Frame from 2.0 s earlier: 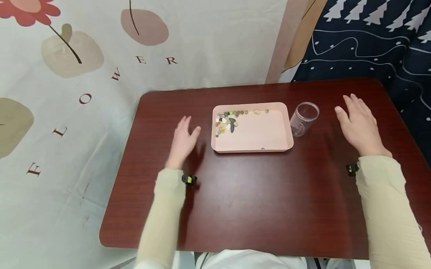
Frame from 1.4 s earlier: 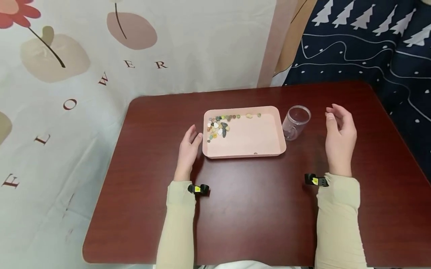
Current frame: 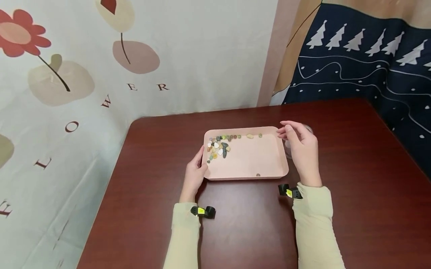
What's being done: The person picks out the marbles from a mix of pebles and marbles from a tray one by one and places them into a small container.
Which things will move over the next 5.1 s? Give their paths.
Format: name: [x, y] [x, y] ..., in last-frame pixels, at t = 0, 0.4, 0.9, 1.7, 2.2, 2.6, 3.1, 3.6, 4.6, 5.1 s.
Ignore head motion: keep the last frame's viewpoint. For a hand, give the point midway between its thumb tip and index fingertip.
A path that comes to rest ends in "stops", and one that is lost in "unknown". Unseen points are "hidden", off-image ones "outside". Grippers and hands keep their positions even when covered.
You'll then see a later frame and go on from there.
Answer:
small dark glass marble: [258, 175] [258, 175] [258, 175] [258, 175] [258, 175] [258, 175] [252, 177] [252, 177] [248, 171] [244, 163]
right hand: [279, 124] [268, 128] [258, 130] [249, 161] [253, 174] [251, 178] [251, 178] [250, 177] [246, 171] [241, 164]

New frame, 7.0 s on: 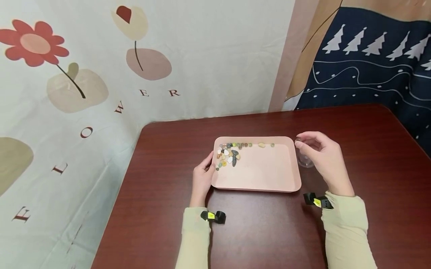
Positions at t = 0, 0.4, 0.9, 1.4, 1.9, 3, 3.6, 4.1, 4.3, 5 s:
small dark glass marble: [296, 141] [301, 139] [311, 136] [320, 136] [323, 136] [325, 136] [323, 138] stops
right hand: [293, 140] [298, 139] [309, 137] [317, 137] [321, 136] [323, 135] [320, 137] stops

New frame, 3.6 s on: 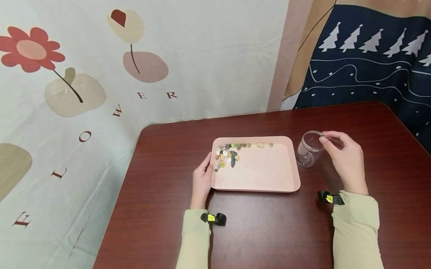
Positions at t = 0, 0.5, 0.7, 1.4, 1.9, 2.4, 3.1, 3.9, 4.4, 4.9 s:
right hand: [318, 136] [317, 136] [317, 136] [317, 136] [317, 136] [320, 133] [313, 133] [282, 142] [269, 140] [260, 137]

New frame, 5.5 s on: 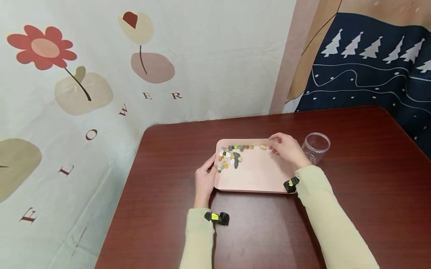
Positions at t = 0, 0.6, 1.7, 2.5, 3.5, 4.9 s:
right hand: [264, 141] [264, 146] [264, 149] [262, 149] [262, 152] [261, 146]

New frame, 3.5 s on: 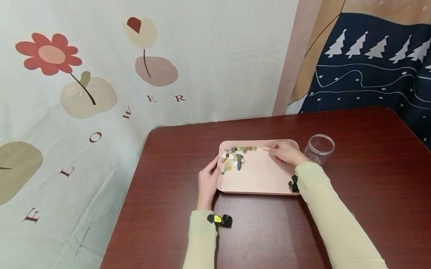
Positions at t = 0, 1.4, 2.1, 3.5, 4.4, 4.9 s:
greenish glass marble: [271, 149] [269, 148] [275, 146] [327, 135] [327, 138] [322, 140]
right hand: [265, 154] [263, 149] [270, 146] [323, 135] [322, 136] [319, 139]

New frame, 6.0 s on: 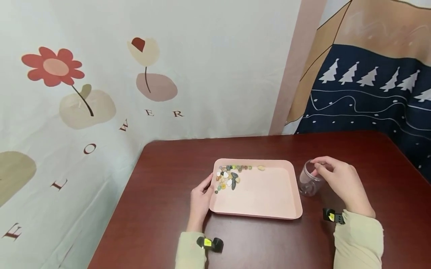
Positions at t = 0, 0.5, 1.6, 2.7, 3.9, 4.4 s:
right hand: [310, 164] [309, 164] [309, 163] [311, 155] [281, 160] [270, 163]

